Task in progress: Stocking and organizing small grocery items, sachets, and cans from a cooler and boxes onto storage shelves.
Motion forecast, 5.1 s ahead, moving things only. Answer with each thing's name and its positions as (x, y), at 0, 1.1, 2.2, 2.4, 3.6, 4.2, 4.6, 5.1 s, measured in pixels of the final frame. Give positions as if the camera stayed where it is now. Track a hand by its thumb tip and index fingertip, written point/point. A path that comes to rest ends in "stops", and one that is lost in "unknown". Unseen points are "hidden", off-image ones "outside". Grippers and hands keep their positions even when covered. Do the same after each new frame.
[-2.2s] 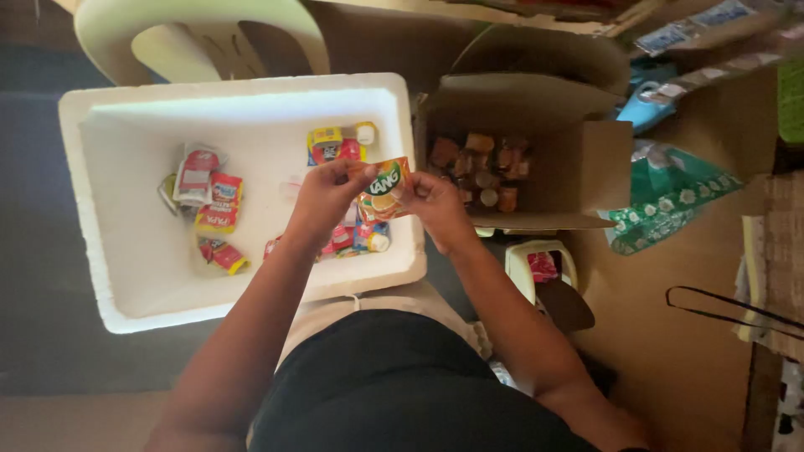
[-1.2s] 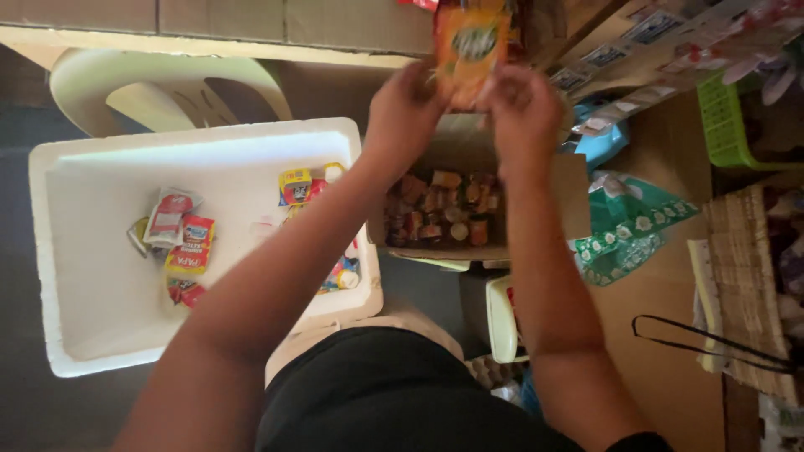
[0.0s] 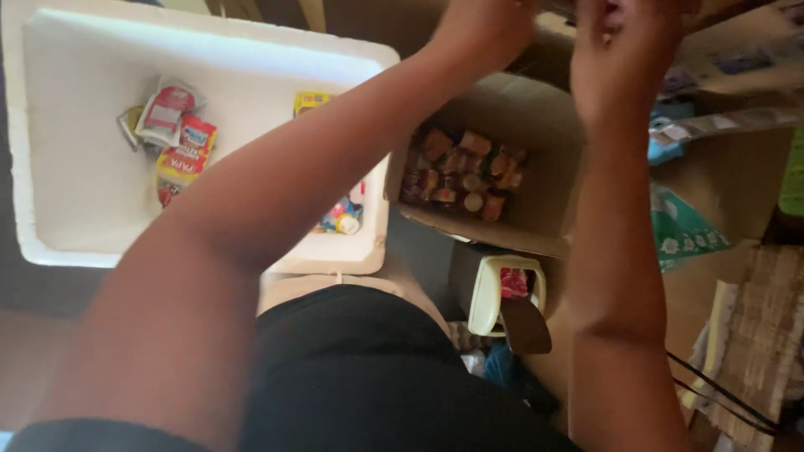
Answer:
red Fita cracker pack: (358, 191) (287, 185) (245, 175) (234, 172) (253, 152) (252, 120) outside outside
right hand: outside/(596, 1) (286, 193)/(282, 171) (298, 170)/(298, 164) (304, 156)/(297, 164) (351, 151)/(345, 137) (363, 114)/(357, 110) outside outside

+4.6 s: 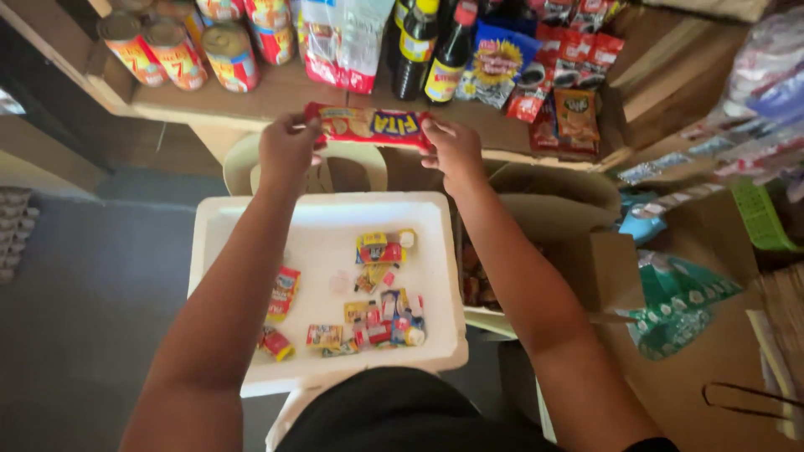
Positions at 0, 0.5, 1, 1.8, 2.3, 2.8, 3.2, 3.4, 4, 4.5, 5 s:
red Fita cracker pack: (369, 127) (360, 102) hidden hidden (368, 86) stops
Papa banana ketchup pouch: (283, 294) (283, 294) (283, 294) (290, 278) (350, 312) (394, 290) (427, 289) (430, 280) (439, 276) (429, 261) (443, 268)
left hand: (317, 120)/(316, 119) (305, 90)/(301, 83) unknown
right hand: (427, 122)/(425, 123) (411, 112)/(415, 105) (432, 173)/(433, 162) (375, 298)/(370, 293) (367, 304)/(369, 285) (412, 286)/(408, 276) (440, 266)/(447, 256) (442, 266)/(439, 263) (443, 264)/(442, 255) (432, 277)/(428, 255) (445, 276)/(439, 266)

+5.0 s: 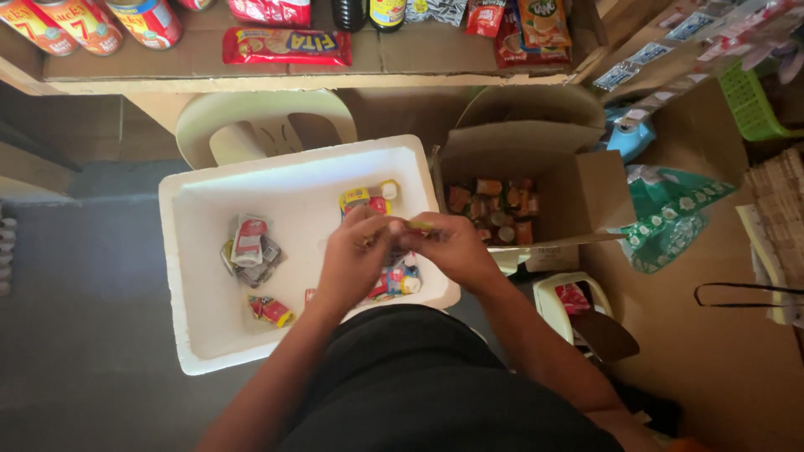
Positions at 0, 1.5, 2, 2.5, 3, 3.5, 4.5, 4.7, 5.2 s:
Papa banana ketchup pouch: (400, 236) (367, 219) (376, 231) (385, 232) (424, 179) (396, 8) outside (352, 0) (352, 0)
left hand: (398, 229)/(399, 225) (354, 204)/(369, 202) (363, 213)/(375, 211) (369, 216)/(371, 220) (399, 212)/(389, 195) (370, 61)/(362, 44) (349, 49)/(339, 15) (342, 67)/(328, 34) (335, 292)/(330, 283)
right hand: (402, 244)/(396, 234) (388, 246)/(385, 237) (400, 223)/(395, 217) (392, 233)/(388, 221) (414, 215)/(414, 199) (391, 66)/(402, 58) (380, 55)/(394, 25) (402, 64)/(422, 31) (399, 283)/(401, 277)

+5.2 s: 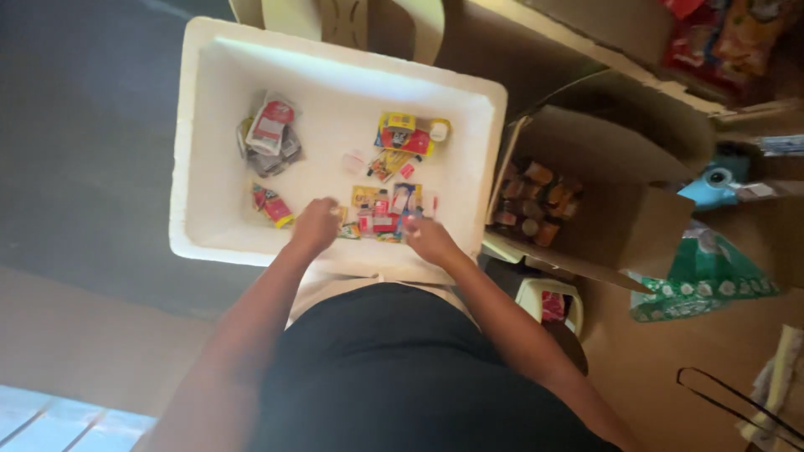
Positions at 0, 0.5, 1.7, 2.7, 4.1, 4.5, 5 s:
red and yellow Datu Puti pouch: (404, 138) (404, 138) (351, 132) (459, 154) outside hidden outside
left hand: (336, 217)/(332, 203) (291, 202)/(285, 197) (365, 138)/(353, 126) (463, 150)/(462, 142) outside unknown
right hand: (405, 233)/(409, 227) (418, 215)/(421, 209) (364, 190)/(358, 151) (459, 173)/(459, 153) outside unknown

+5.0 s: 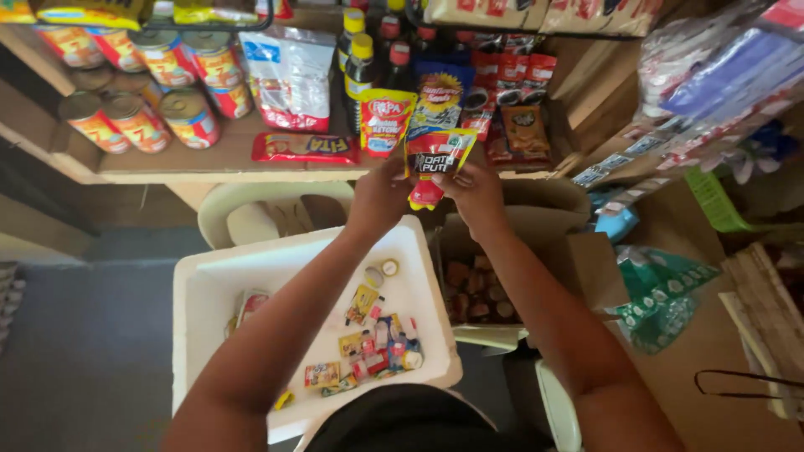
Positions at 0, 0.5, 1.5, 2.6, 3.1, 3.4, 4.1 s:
red and yellow Datu Puti pouch: (435, 164) (444, 128) (437, 115) hidden hidden (419, 121) (419, 121)
white and red Silver Swan pouch: (250, 308) (250, 308) (250, 308) (250, 308) (263, 310) (292, 304) (364, 278)
left hand: (414, 180)/(408, 160) (420, 171)/(404, 139) (399, 166)/(387, 149) (258, 333)/(249, 332) (264, 320)/(263, 319) (293, 323)/(290, 317) (382, 309)/(360, 274)
right hand: (437, 176)/(437, 165) (444, 134)/(448, 122) (434, 156)/(450, 137) (279, 329)/(280, 321) (267, 313)/(269, 315) (296, 288)/(287, 297) (368, 301)/(370, 273)

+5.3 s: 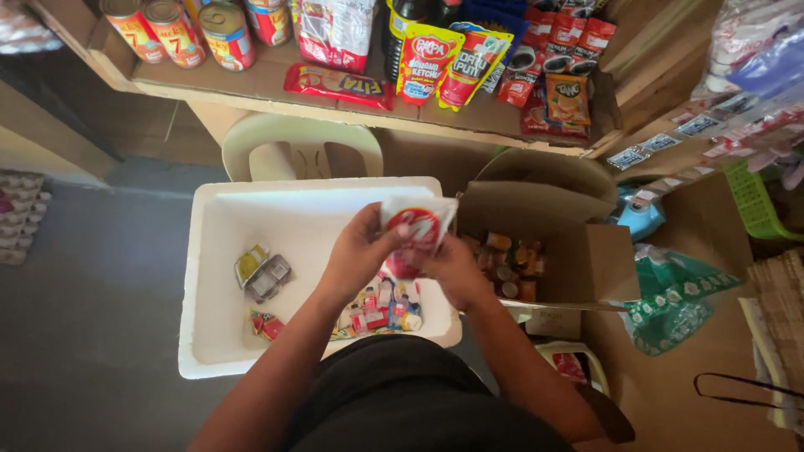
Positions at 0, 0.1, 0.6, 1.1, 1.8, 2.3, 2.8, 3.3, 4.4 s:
red Fita cracker pack: (338, 87) (338, 87) (338, 87) (338, 87) (338, 87) (338, 87) (338, 87) (269, 100) outside
white and red Silver Swan pouch: (413, 234) (440, 218) (496, 161) (518, 87) (505, 72) (490, 76) stops
left hand: (404, 227)/(402, 212) (414, 236)/(410, 217) (470, 185)/(462, 166) (498, 102)/(490, 78) (478, 116)/(472, 80) (441, 124)/(439, 104) (315, 115)/(311, 100) (262, 113)/(239, 81) outside
right hand: (410, 254)/(406, 240) (427, 238)/(425, 225) (480, 186)/(481, 172) (496, 107)/(505, 89) (489, 107)/(502, 86) (495, 115)/(520, 91) (346, 133)/(350, 95) (297, 115)/(284, 90) outside

